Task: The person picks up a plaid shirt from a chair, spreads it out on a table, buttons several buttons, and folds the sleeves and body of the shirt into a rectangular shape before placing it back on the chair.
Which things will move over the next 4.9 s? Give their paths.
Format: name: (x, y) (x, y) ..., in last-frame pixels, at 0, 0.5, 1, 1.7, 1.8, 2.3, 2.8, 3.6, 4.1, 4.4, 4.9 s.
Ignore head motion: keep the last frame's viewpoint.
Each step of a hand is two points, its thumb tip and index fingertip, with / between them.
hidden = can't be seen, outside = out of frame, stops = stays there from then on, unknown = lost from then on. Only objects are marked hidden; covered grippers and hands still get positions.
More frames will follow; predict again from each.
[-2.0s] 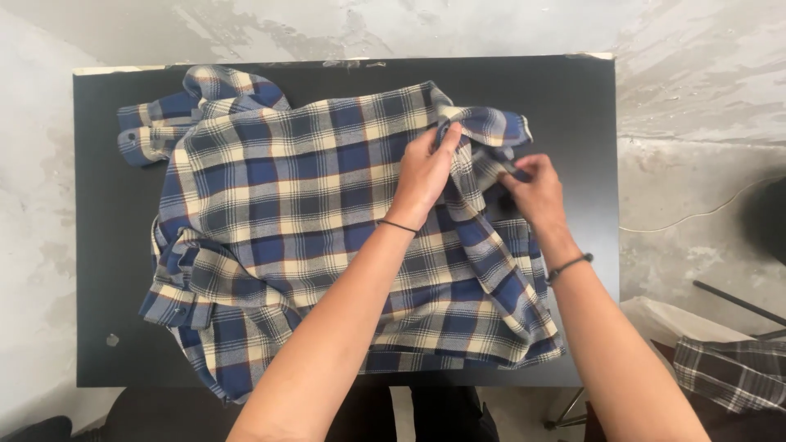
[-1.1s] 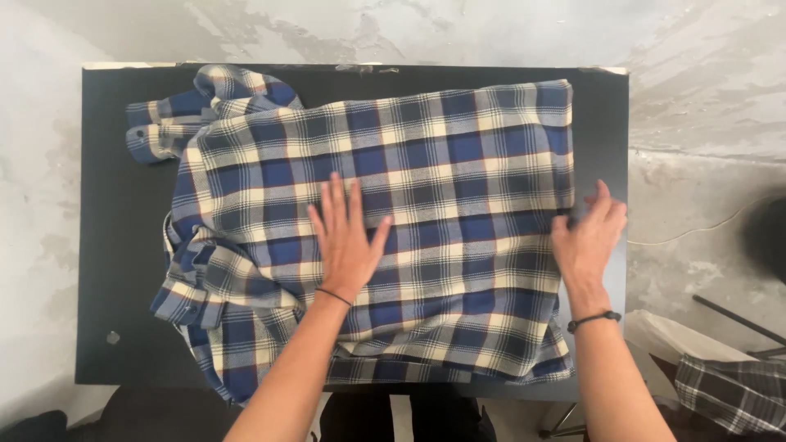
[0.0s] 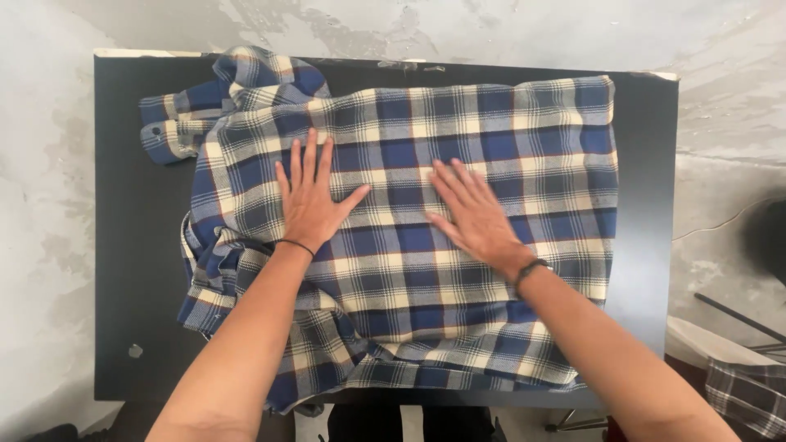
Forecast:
blue and cream plaid shirt: (403, 231) (405, 225) (390, 217) (391, 222) (390, 220) (397, 220) (401, 228) (414, 228) (412, 222) (403, 223) (400, 220)
left hand: (370, 190)/(329, 140) (410, 238)/(382, 188) (435, 304)/(391, 235) (432, 303)/(386, 234) (433, 302)/(386, 234) (433, 300)/(387, 233) (433, 328)/(391, 248) (373, 260)/(341, 213) (333, 232)/(278, 186) stops
right hand: (436, 213)/(445, 167) (504, 247)/(536, 211) (532, 282)/(555, 248) (599, 289)/(608, 280) (583, 296)/(593, 290) (601, 318)/(609, 301) (558, 302)/(598, 271) (426, 238)/(449, 192) (500, 194)/(532, 155) (406, 191)/(427, 144) (404, 111)/(433, 72)

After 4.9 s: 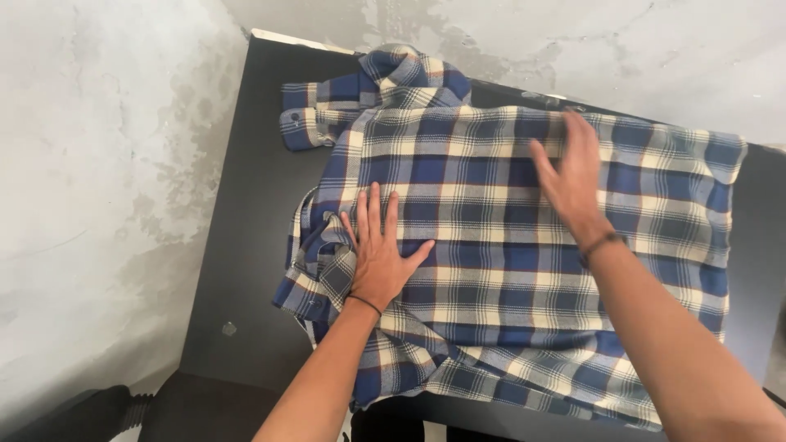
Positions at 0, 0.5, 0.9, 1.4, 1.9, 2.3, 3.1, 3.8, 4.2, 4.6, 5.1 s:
blue and cream plaid shirt: (504, 252) (510, 260) (515, 283) (515, 273) (504, 291) (499, 300) (506, 315) (497, 310) (499, 310) (509, 309) (503, 312)
left hand: (433, 244)/(394, 194) (421, 208)/(405, 175) (347, 186)/(381, 186) (399, 227)/(382, 217) (362, 217)/(363, 210) (350, 217)/(354, 211) (325, 194)/(324, 205) (310, 187)/(323, 190) (304, 183)/(316, 186) (305, 196)/(289, 182) (439, 257)/(417, 194)
right hand: (528, 146)/(565, 112) (418, 116)/(417, 81) (438, 353)/(434, 352) (450, 297)/(465, 258) (666, 204)/(674, 157) (709, 221)/(718, 219) (574, 260)/(597, 224) (693, 248)/(731, 236) (728, 229)/(722, 238) (736, 230)/(779, 216) (543, 264)/(569, 221)

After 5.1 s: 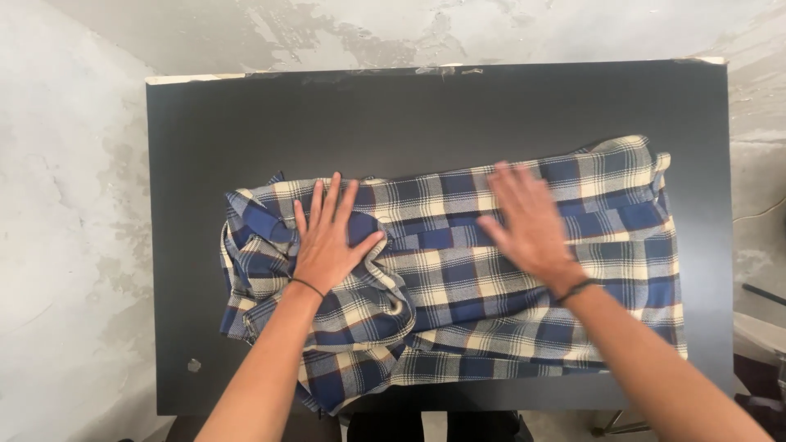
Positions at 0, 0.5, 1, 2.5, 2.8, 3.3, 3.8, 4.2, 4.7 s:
blue and cream plaid shirt: (454, 273) (454, 272) (442, 269) (455, 265) (453, 266) (448, 261) (453, 265) (444, 263) (454, 254)
left hand: (382, 235)/(345, 179) (374, 237)/(335, 180) (299, 303)/(257, 280) (360, 199)/(356, 176) (413, 241)/(362, 190) (353, 226)/(297, 189) (347, 232)/(275, 183) (346, 228)/(280, 179) (394, 339)/(388, 310)
right hand: (483, 217)/(499, 169) (511, 208)/(537, 164) (409, 266)/(412, 238) (638, 209)/(664, 182) (476, 220)/(507, 162) (527, 212)/(553, 167) (445, 242)/(455, 194) (513, 216)/(527, 174) (545, 314)/(557, 283)

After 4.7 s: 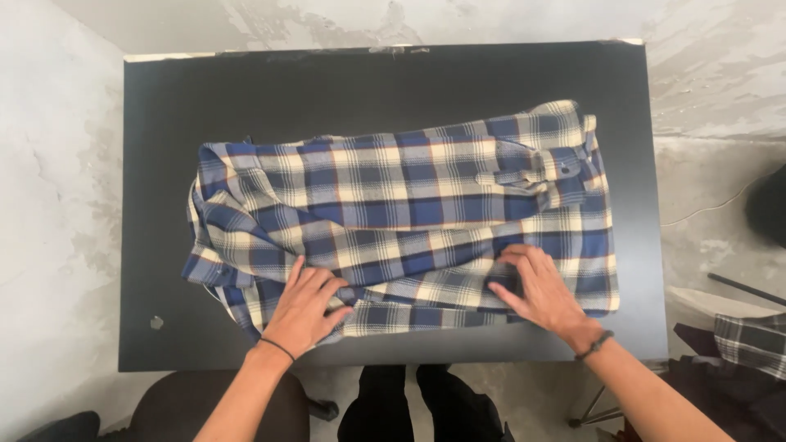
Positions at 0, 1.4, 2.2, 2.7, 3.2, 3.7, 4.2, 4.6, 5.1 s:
blue and cream plaid shirt: (405, 231) (399, 231) (397, 228) (398, 230) (401, 225) (376, 227) (397, 222) stops
left hand: (348, 311)/(343, 284) (301, 332)/(298, 312) (273, 303)/(230, 302) (293, 319)/(297, 297) (340, 333)/(294, 293) (267, 296)/(253, 292) (308, 280)/(304, 272) (345, 257)/(356, 258) (340, 256)/(357, 249)
right hand: (492, 287)/(502, 257) (621, 229)/(619, 245) (576, 201)/(593, 190) (265, 312)/(249, 244) (269, 277)/(267, 255) (388, 38)/(376, 32) (468, 147)/(459, 135) (539, 132)/(486, 148) (531, 193)/(520, 189)

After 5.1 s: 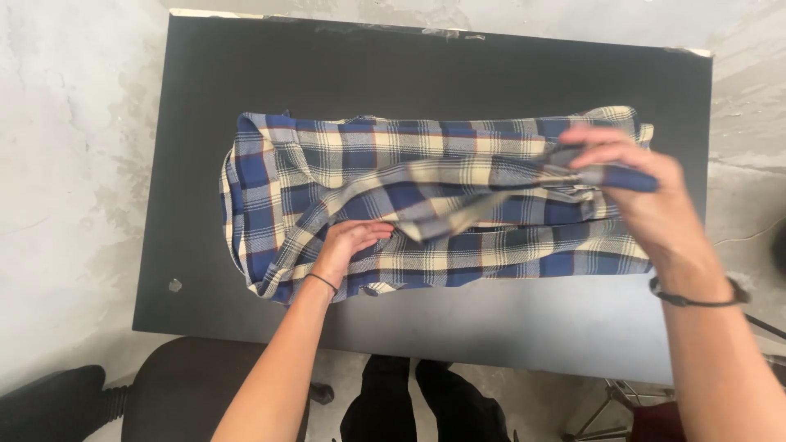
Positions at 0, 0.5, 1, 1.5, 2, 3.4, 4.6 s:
blue and cream plaid shirt: (432, 203) (431, 206) (429, 209) (430, 208) (427, 210) (366, 209) (434, 206)
left hand: (364, 227)/(381, 223) (326, 238)/(342, 235) (304, 250)/(326, 241) (396, 256)/(400, 233) (417, 239)/(413, 197) (330, 222)/(306, 195) (463, 167)/(475, 138)
right hand: (586, 183)/(577, 176) (629, 250)/(597, 241) (600, 215)/(617, 202) (424, 241)/(438, 194) (603, 212)/(675, 189) (381, 212)/(410, 167) (475, 210)/(453, 192)

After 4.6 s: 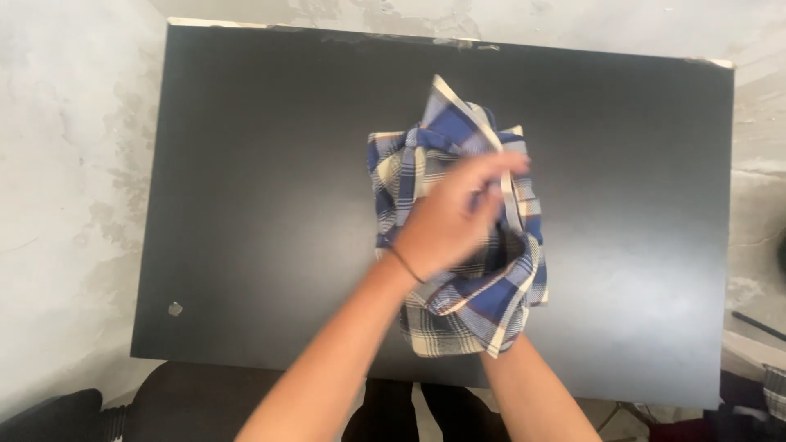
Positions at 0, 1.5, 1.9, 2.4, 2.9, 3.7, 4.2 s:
blue and cream plaid shirt: (457, 227) (469, 241) (480, 240) (467, 246) (445, 256) (235, 432) outside
left hand: (493, 192)/(506, 161) (425, 217)/(427, 198) (400, 217)/(408, 207) (386, 238)/(353, 219) (388, 269)/(397, 256) outside outside
right hand: (496, 228)/(473, 210) (556, 258)/(550, 252) (576, 230)/(563, 216) (545, 260)/(583, 249) (520, 263)/(499, 247) (294, 362)/(281, 316) outside

